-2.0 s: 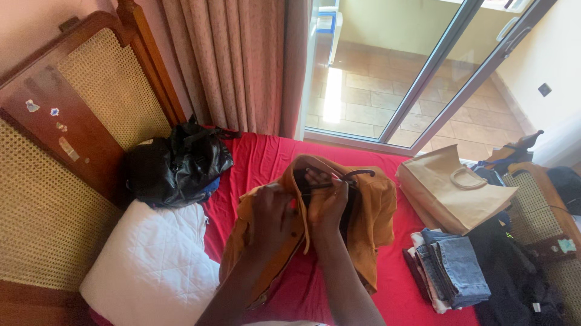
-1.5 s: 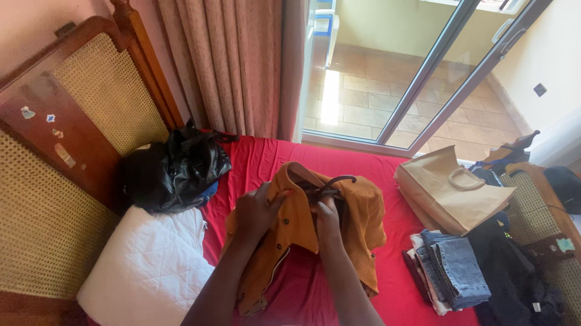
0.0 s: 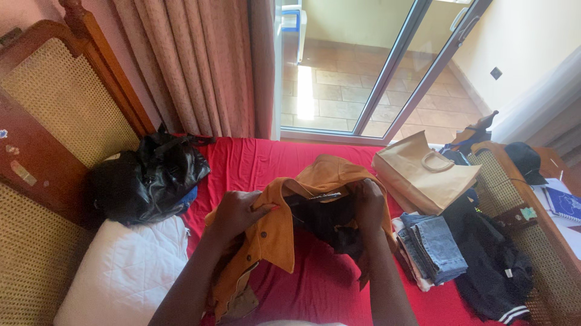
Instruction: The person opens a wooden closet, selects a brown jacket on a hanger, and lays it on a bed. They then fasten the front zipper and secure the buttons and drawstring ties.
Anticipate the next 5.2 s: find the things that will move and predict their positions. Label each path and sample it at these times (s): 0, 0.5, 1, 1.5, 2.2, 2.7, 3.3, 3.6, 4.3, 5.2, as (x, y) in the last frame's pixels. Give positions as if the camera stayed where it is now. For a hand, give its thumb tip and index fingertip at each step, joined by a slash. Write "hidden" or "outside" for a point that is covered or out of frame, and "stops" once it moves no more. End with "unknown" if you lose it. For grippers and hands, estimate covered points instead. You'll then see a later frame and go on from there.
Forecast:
brown jacket: (290, 226) (285, 227) (297, 248) (293, 251) (292, 248) (291, 250) (285, 250) (291, 240) (331, 216) (289, 255)
black clothes hanger: (318, 194) (294, 191) (299, 221) (295, 227) (300, 215) (304, 210) (312, 212) (299, 197) (350, 139) (323, 219)
left hand: (275, 208)/(260, 203) (263, 201)/(251, 193) (267, 220)/(256, 211) (262, 226)/(249, 218) (265, 211)/(249, 208) (273, 216)/(259, 201) (274, 218)/(255, 209) (274, 218)/(260, 212) (318, 176)/(300, 165) (295, 222)/(283, 214)
right hand: (356, 184)/(357, 184) (355, 192)/(354, 183) (365, 192)/(362, 199) (346, 198)/(348, 200) (317, 215)/(327, 207) (379, 142)/(382, 146) (351, 225)/(354, 209) (366, 194)/(373, 195) (390, 220)/(386, 206) (350, 235)/(348, 231)

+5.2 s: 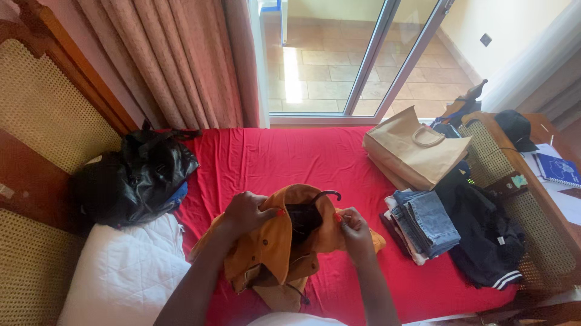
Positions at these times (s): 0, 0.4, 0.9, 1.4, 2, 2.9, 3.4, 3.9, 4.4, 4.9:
brown jacket: (277, 245) (286, 254) (277, 252) (281, 255) (273, 256) (277, 248) (279, 245) (282, 223) (277, 192) (276, 206)
black clothes hanger: (309, 206) (306, 216) (299, 215) (289, 216) (286, 222) (286, 194) (279, 195) (279, 171) (265, 127) (269, 147)
left hand: (280, 212)/(269, 205) (271, 205)/(257, 215) (271, 204)/(259, 215) (226, 212)/(230, 204) (248, 200)/(250, 215) (251, 211)/(238, 189) (244, 221)/(235, 187) (226, 202)/(212, 191) (217, 141)/(189, 131) (242, 182)/(235, 174)
right hand: (337, 219)/(335, 215) (334, 211)/(335, 207) (304, 221)/(310, 208) (293, 221)/(294, 207) (292, 226)/(288, 213) (294, 197)/(298, 180) (288, 196)/(292, 178) (352, 173)/(352, 155) (373, 160)/(382, 162) (317, 164)/(327, 156)

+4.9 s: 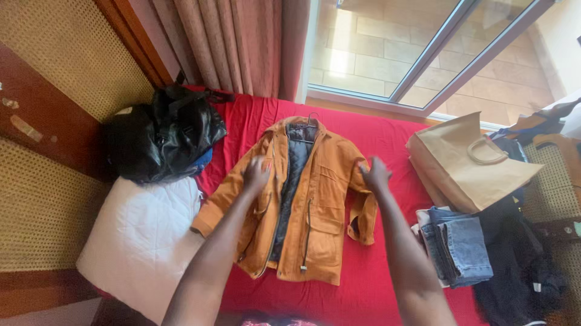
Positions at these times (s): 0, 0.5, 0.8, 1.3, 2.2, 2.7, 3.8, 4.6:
brown jacket: (302, 199) (299, 191) (295, 195) (297, 193) (295, 187) (298, 190) (302, 191) (302, 192)
left hand: (270, 166)/(264, 155) (263, 259)/(257, 270) (261, 256)/(268, 259) (243, 254)/(244, 252) (212, 241)/(208, 238) (285, 265)/(288, 265) (299, 261)/(298, 258) (299, 260)/(297, 258)
right hand: (356, 163)/(370, 155) (289, 255)/(297, 250) (271, 256)/(278, 242) (279, 248)/(284, 250) (373, 266)/(374, 261) (307, 271)/(311, 270) (314, 267)/(312, 270) (312, 266)/(309, 270)

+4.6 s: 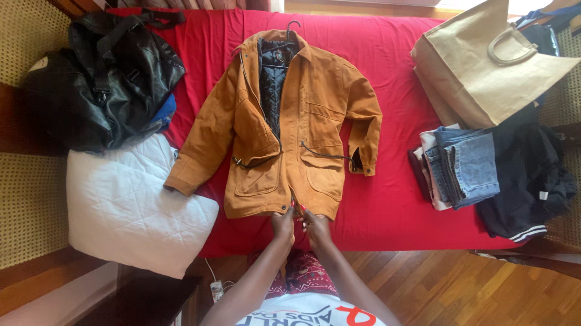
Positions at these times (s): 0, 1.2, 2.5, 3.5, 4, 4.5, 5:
left hand: (292, 205)/(290, 202) (266, 204)/(278, 203) (307, 194)/(306, 194) (304, 189)/(306, 193) (304, 188)/(305, 193) (304, 190)/(306, 190) (300, 191)/(300, 189)
right hand: (306, 209)/(303, 213) (315, 203)/(312, 203) (325, 193)/(320, 194) (322, 191)/(317, 194) (321, 193)/(315, 196) (320, 190)/(314, 191) (308, 190)/(307, 203)

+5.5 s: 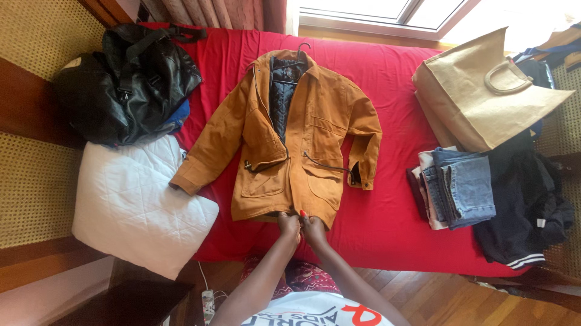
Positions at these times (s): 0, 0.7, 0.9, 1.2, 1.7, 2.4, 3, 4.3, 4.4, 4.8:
left hand: (300, 214)/(296, 207) (295, 211)/(290, 208) (296, 211)/(292, 208) (298, 209)/(296, 208) (296, 206)/(296, 209) (298, 203)/(300, 211) (290, 204)/(292, 213) (287, 207)/(291, 217) stops
right hand: (302, 212)/(300, 225) (317, 215)/(324, 209) (312, 217)/(306, 205) (308, 223)/(303, 208) (307, 218)/(308, 213) (303, 218)/(306, 215) (302, 218)/(304, 212) (307, 220)/(303, 211) stops

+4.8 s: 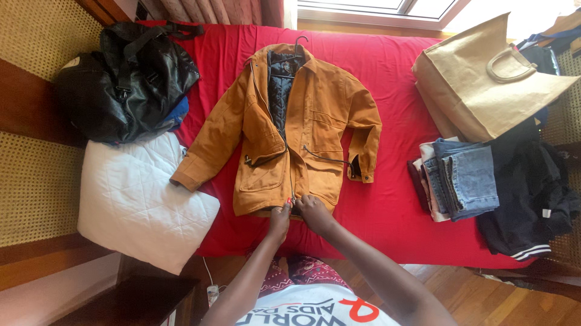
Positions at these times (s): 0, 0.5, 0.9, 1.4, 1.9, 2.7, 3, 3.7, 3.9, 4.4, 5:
left hand: (288, 201)/(289, 212) (281, 205)/(287, 206) (279, 207)/(286, 208) (284, 207)/(294, 208) (285, 202)/(295, 205) (288, 201)/(293, 201) (288, 204)/(296, 203) (286, 203)/(294, 205) (284, 203)/(291, 209) (286, 212)/(291, 215) (287, 215)/(294, 214)
right hand: (305, 212)/(301, 204) (294, 211)/(291, 202) (291, 210)/(291, 203) (287, 206)/(293, 204) (295, 210)/(299, 194) (294, 206)/(291, 194) (293, 200)/(293, 198) (293, 202)/(293, 198) (289, 205)/(293, 204) (293, 224)/(290, 217) (291, 218)/(293, 216)

